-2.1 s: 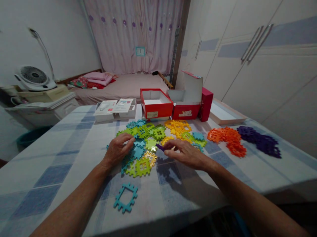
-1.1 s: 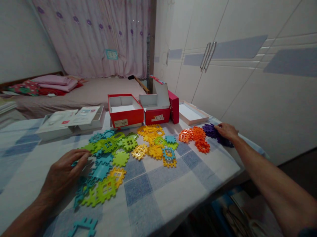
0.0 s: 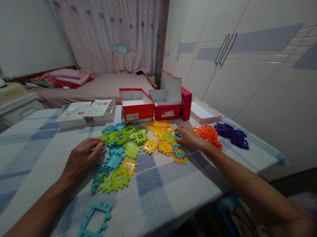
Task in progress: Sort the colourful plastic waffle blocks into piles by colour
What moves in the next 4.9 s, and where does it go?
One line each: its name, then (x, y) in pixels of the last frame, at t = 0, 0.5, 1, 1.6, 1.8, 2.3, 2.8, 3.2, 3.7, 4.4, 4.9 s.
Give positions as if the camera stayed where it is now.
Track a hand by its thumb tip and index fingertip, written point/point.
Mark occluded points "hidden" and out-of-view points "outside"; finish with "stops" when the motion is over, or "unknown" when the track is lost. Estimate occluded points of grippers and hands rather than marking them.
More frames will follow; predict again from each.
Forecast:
solid teal waffle block: (178, 135) (182, 131) (178, 146) (177, 142) (170, 160) (162, 179) stops
teal waffle frame block: (179, 150) (179, 150) (177, 150) (168, 159) (164, 162) (152, 179) stops
green window waffle block: (169, 137) (169, 137) (169, 137) (169, 137) (169, 137) (167, 136) (173, 128) (157, 168) (153, 165) stops
solid green waffle block: (182, 142) (182, 142) (182, 142) (182, 142) (182, 142) (182, 142) (182, 142) (182, 142) (180, 140) (144, 165) (144, 165)
right hand: (177, 138)/(175, 132) (177, 135)/(176, 127) (175, 154)/(173, 144) (177, 147)/(173, 140) (164, 174)/(158, 156) (171, 137)/(170, 132) (176, 127)/(175, 126) (160, 154)/(157, 150) (180, 145)/(177, 136) (162, 156)/(163, 142) (165, 149)/(165, 141)

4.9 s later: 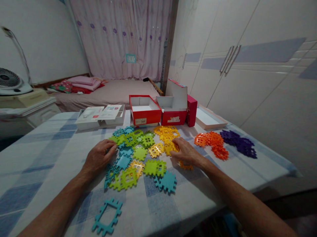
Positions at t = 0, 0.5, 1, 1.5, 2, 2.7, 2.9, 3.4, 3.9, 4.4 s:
yellow waffle blocks: (170, 147) (175, 138) (175, 131) hidden hidden hidden hidden hidden hidden hidden
yellow waffle frame block: (186, 165) (186, 165) (185, 162) (181, 131) (185, 133) hidden hidden hidden hidden hidden
yellow lattice waffle block: (137, 168) (137, 168) (137, 168) (137, 168) (137, 168) (137, 168) (138, 167) (139, 157) (181, 129) hidden
left hand: (117, 147)/(118, 149) (117, 147)/(118, 149) (116, 147)/(117, 149) (116, 147)/(117, 149) (117, 147)/(117, 149) (115, 146)/(117, 148) (114, 145)/(116, 148) (114, 145)/(116, 148) (115, 145)/(116, 148) (108, 144)/(111, 141)
right hand: (171, 153)/(171, 146) (174, 142)/(176, 136) (181, 160)/(179, 149) (176, 137)/(177, 125) (154, 154)/(157, 144) (149, 155)/(146, 151) (137, 176)/(136, 162) (142, 155)/(144, 159) (181, 124)/(181, 122) (139, 143)/(136, 136)

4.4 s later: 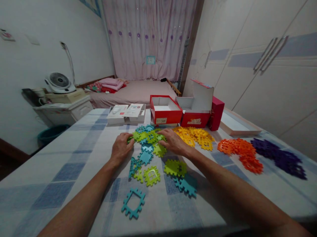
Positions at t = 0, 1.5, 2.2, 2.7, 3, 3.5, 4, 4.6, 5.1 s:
solid teal waffle block: (189, 185) (189, 185) (189, 185) (189, 185) (187, 181) (182, 182) (205, 180) (232, 183) (232, 183)
teal waffle frame block: (179, 182) (179, 182) (179, 182) (179, 182) (179, 182) (177, 181) (196, 177) hidden hidden
pair of teal waffle blocks: hidden (150, 132) (198, 151) (223, 170) stops
right hand: (160, 141)/(157, 134) (155, 135)/(151, 132) (202, 152)/(198, 151) (209, 178)/(208, 163) (180, 190)/(183, 167) (176, 187)/(181, 165) (198, 184)/(194, 159) (181, 181)/(175, 164) (147, 161)/(141, 154)

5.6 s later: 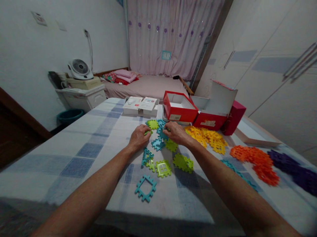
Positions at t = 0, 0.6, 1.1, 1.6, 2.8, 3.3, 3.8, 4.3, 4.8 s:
teal window waffle block: (162, 133) (158, 130) (220, 153) (222, 174) hidden hidden hidden hidden hidden
teal waffle blocks: (161, 123) (161, 123) (161, 123) (161, 123) (156, 124) (151, 121) (150, 123) (153, 119) (199, 140)
solid green waffle block: (153, 124) (153, 124) (153, 124) (153, 124) (152, 130) stops
right hand: (164, 131)/(164, 133) (161, 132)/(161, 127) (221, 149)/(217, 148) (216, 148)/(211, 144) (159, 128)/(160, 122) (150, 123)/(152, 120) (148, 122)/(152, 124) (154, 117)/(154, 114) (202, 139)/(201, 135)

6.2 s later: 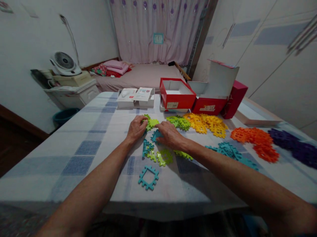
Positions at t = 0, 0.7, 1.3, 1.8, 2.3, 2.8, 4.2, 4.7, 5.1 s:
green window waffle block: (189, 152) (189, 152) (189, 152) (189, 152) (189, 152) (189, 152) (189, 152) (186, 150) (183, 140)
solid green waffle block: (181, 149) (181, 149) (181, 149) (181, 149) (181, 149) (181, 149) (181, 149) (179, 148) (174, 135)
solid teal waffle block: (156, 136) (141, 132) (141, 132) (153, 147) (147, 181) (148, 180) hidden hidden hidden
teal triangular waffle block: (147, 147) (145, 148) (142, 135) (153, 139) (148, 177) (149, 176) hidden hidden hidden
teal open square waffle block: (149, 177) (149, 177) (149, 177) (149, 177) (147, 187) (148, 184) (223, 161) hidden hidden
cluster of green waffle blocks: (175, 126) (175, 126) (175, 126) (175, 126) (175, 126) (175, 126) (167, 125) (163, 121) (163, 121)
left hand: (146, 121)/(149, 120) (137, 114)/(141, 116) (124, 112)/(134, 114) (125, 110)/(136, 113) (141, 118)/(143, 119) (143, 118)/(141, 117) (176, 126)/(173, 121) (184, 155)/(187, 145) (166, 162)/(171, 140)
right hand: (159, 137)/(155, 129) (148, 145)/(145, 141) (143, 132)/(142, 130) (148, 145)/(147, 142) (150, 184)/(150, 177) (150, 185)/(147, 173) (229, 150)/(228, 142) (250, 157)/(247, 150) (263, 163)/(261, 156)

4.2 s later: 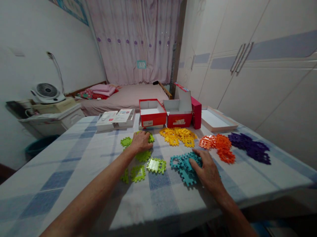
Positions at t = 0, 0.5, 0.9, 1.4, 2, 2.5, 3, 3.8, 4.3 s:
green window waffle block: (161, 167) (161, 164) (158, 155) stops
solid green waffle block: (154, 165) (154, 163) (151, 151) stops
green window waffle block: (138, 173) (138, 172) (138, 172) (142, 165) (142, 165) (142, 165) hidden hidden hidden
solid purple waffle block: hidden hidden hidden hidden hidden hidden (237, 136) (243, 138) (255, 124)
left hand: (152, 143)/(150, 137) (157, 170)/(160, 160) (141, 180)/(145, 157) (181, 158)/(180, 151) (181, 154)/(183, 151) (181, 155)/(183, 153) (182, 155)/(184, 153) stops
right hand: (192, 158)/(192, 151) (206, 163)/(205, 156) (219, 165)/(219, 160) (215, 164)/(214, 158) (234, 146)/(234, 142) (221, 143)/(224, 138) (233, 136)/(237, 131) (241, 143)/(241, 133) (244, 126)/(258, 121)

